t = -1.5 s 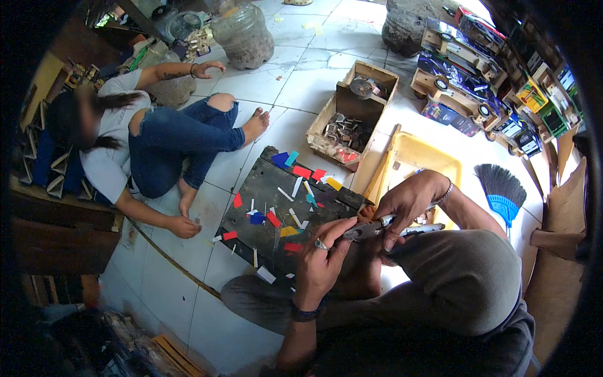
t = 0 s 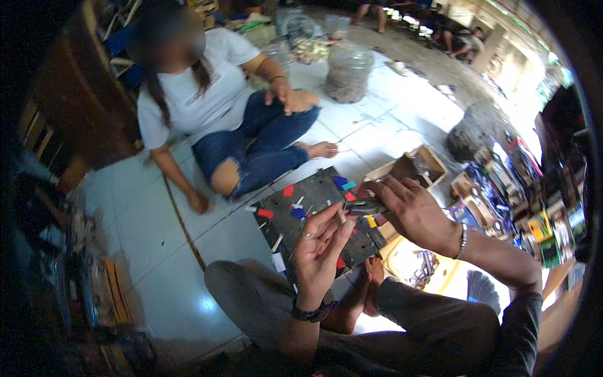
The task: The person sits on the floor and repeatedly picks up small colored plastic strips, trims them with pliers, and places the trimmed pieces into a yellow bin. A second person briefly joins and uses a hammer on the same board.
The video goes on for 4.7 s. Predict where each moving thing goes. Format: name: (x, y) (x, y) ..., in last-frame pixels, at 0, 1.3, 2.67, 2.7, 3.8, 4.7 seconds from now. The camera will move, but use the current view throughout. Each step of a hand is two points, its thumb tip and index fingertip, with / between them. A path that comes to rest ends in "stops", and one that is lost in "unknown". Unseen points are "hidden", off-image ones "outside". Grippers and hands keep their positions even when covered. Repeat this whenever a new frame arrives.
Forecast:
metal pliers: (367, 206) (407, 231) (410, 234) (410, 234) (411, 239) (411, 229)
small pale strip: (341, 216) (384, 245) (387, 245) (387, 245) (385, 256) (389, 246)
left hand: (346, 226)/(337, 203) (381, 264)/(376, 235) (380, 264)/(379, 237) (379, 264)/(379, 237) (377, 268)/(379, 251) (378, 263)/(380, 250)
right hand: (386, 214)/(371, 184) (414, 235)/(404, 215) (412, 238)/(407, 221) (410, 239)/(407, 223) (406, 255)/(406, 230) (419, 237)/(412, 215)

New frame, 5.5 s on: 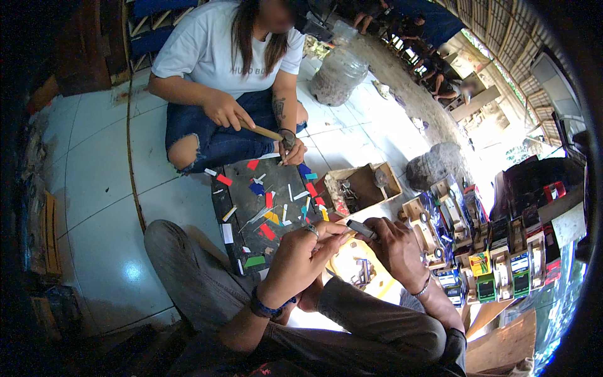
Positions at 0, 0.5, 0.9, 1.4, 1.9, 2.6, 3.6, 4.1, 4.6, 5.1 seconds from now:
metal pliers: (363, 230) (363, 244) (381, 233) (383, 235) (361, 233) (361, 236) (362, 252) (372, 244) (389, 229) (382, 261)
small pale strip: (347, 235) (334, 237) (345, 232) (349, 238) hidden hidden (346, 252) (350, 246) hidden hidden
left hand: (341, 240)/(343, 231) (341, 247)/(338, 237) (335, 234)/(335, 225) (345, 243)/(344, 230) (338, 237)/(341, 229) (337, 239)/(338, 230) (338, 253)/(339, 243) (341, 251)/(340, 238) (316, 263)/(315, 234) (312, 286)/(315, 266)
right hand: (364, 239)/(368, 225) (355, 263)/(354, 249) (369, 233)/(360, 233) (359, 243)/(357, 234) (355, 246)/(360, 229) (355, 252)/(359, 233) (354, 268)/(353, 251) (350, 244)/(351, 248) (380, 212)/(377, 214) (369, 257)/(368, 258)

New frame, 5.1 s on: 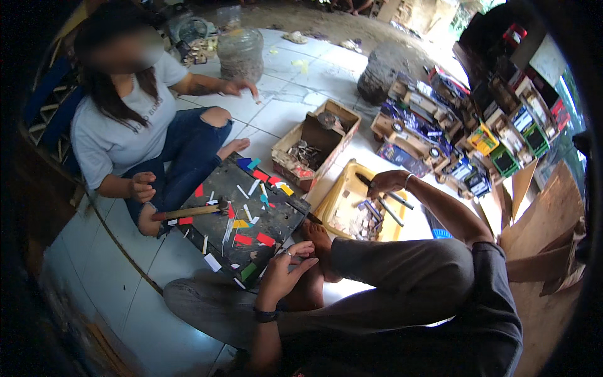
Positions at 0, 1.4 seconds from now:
metal pliers: (383, 193) (376, 212)
left hand: (315, 262)/(309, 241) (323, 282)/(317, 269)
right hand: (367, 197)/(368, 197) (380, 239)/(382, 233)

